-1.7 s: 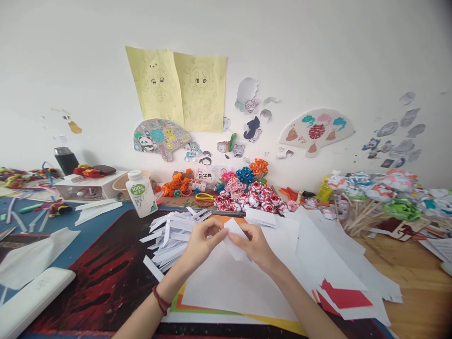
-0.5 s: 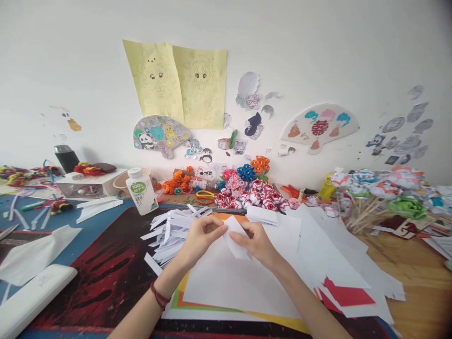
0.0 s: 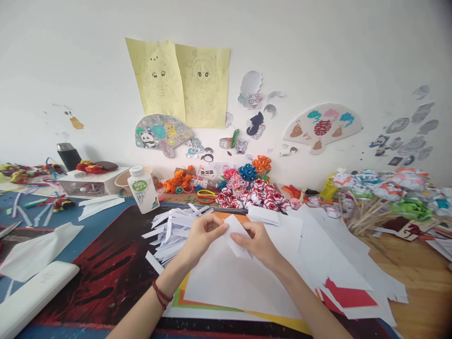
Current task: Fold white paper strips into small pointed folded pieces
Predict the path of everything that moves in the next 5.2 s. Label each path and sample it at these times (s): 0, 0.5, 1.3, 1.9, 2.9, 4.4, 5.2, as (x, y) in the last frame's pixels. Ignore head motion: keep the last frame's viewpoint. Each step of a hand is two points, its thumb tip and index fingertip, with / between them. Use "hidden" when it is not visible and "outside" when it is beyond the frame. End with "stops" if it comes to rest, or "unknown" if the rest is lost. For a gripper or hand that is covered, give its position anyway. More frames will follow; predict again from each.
white paper strip: (237, 234) (237, 235) (240, 238) (239, 239) (240, 239) (237, 216) (241, 220)
left hand: (228, 225)/(224, 230) (230, 226)/(225, 231) (230, 224)/(229, 231) (229, 226)/(226, 240) (233, 228)/(231, 239) (232, 224)/(231, 237) (235, 230)/(229, 241)

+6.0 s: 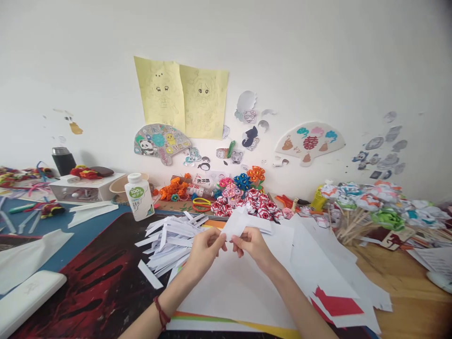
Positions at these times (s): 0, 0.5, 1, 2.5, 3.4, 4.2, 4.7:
left hand: (228, 233)/(225, 245) (221, 242)/(230, 240) (221, 234)/(227, 233) (226, 233)/(225, 244) (225, 232)/(222, 246) (231, 239)/(230, 251) (226, 234)/(222, 248)
right hand: (232, 235)/(234, 244) (236, 229)/(233, 242) (230, 232)/(229, 243) (229, 235)/(226, 238) (230, 238)/(227, 240) (232, 234)/(233, 240) (238, 228)/(231, 234)

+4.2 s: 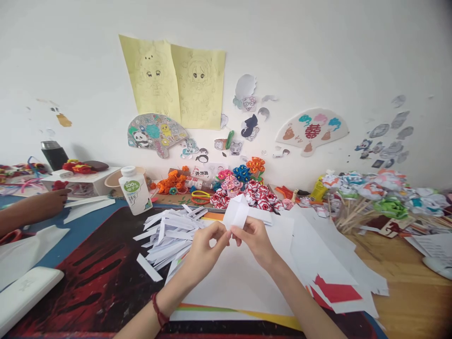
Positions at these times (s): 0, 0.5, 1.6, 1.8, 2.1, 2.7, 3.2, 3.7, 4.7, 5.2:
white paper strip: (236, 213) (232, 221) (232, 246) (232, 247) (232, 248) (233, 251) (233, 250) (233, 252) stops
left hand: (230, 232)/(229, 244) (225, 227)/(220, 241) (219, 250)/(222, 251) (218, 247)/(227, 243) (219, 246)/(227, 244) (225, 252)/(227, 251) (222, 257)/(229, 251) (220, 258)/(226, 258) (221, 253)/(223, 257) (227, 250)/(229, 252)
right hand: (231, 227)/(232, 232) (238, 220)/(230, 227) (244, 253)/(242, 247) (241, 248)/(241, 248) (240, 247)/(236, 242) (240, 246)/(232, 248) (239, 252)/(234, 250) (240, 249)/(238, 252) (249, 257)/(239, 255) (239, 252)/(237, 254)

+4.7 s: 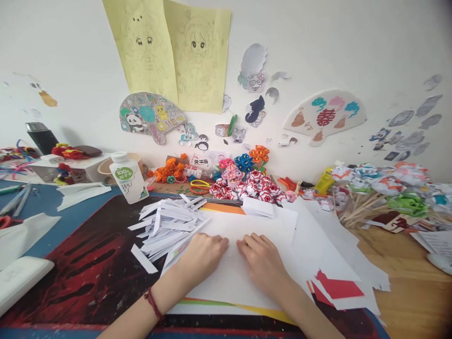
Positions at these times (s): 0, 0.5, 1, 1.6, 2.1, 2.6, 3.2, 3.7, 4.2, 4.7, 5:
white paper strip: (233, 249) (236, 247) (236, 257) (243, 230) (238, 242) (233, 253) (233, 252) (233, 253) (232, 250) (233, 252) (234, 253)
left hand: (220, 246)/(222, 250) (226, 243)/(228, 246) (228, 245)/(227, 250) (232, 238)/(233, 240) (228, 237)/(227, 243) (223, 246)/(225, 247) (223, 244)/(229, 248) (225, 246)/(231, 250) (228, 252)/(222, 256) (229, 255)/(227, 259) (230, 257)/(227, 259)
right hand: (250, 251)/(239, 249) (239, 246)/(237, 248) (243, 251)/(243, 255) (251, 230)/(248, 229) (244, 240)/(240, 230) (244, 253)/(242, 251) (245, 250)/(237, 248) (243, 248)/(237, 252) (240, 253)/(233, 250) (242, 250)/(239, 257) (246, 249)/(241, 256)

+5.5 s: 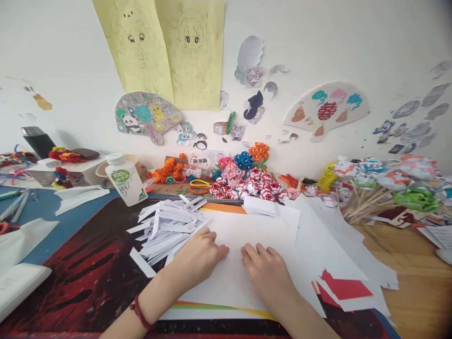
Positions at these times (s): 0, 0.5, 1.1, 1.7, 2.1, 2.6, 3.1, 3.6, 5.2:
white paper strip: (234, 255) (235, 253) (238, 253) (242, 248) (239, 252) (238, 255) (237, 251) (196, 226) hidden
left hand: (224, 251)/(220, 258) (228, 251)/(229, 248) (228, 249)/(229, 255) (231, 252)/(225, 256) (229, 256)/(223, 260) (237, 258)/(231, 259) (228, 249)/(229, 261) (195, 218)/(201, 222) (191, 221)/(199, 219)
right hand: (250, 258)/(247, 265) (247, 253)/(246, 256) (248, 249)/(245, 257) (262, 250)/(256, 259) (250, 258)/(254, 264) (245, 255)/(242, 260) (253, 251)/(246, 259) (256, 237)/(249, 233) (265, 206)/(261, 207)

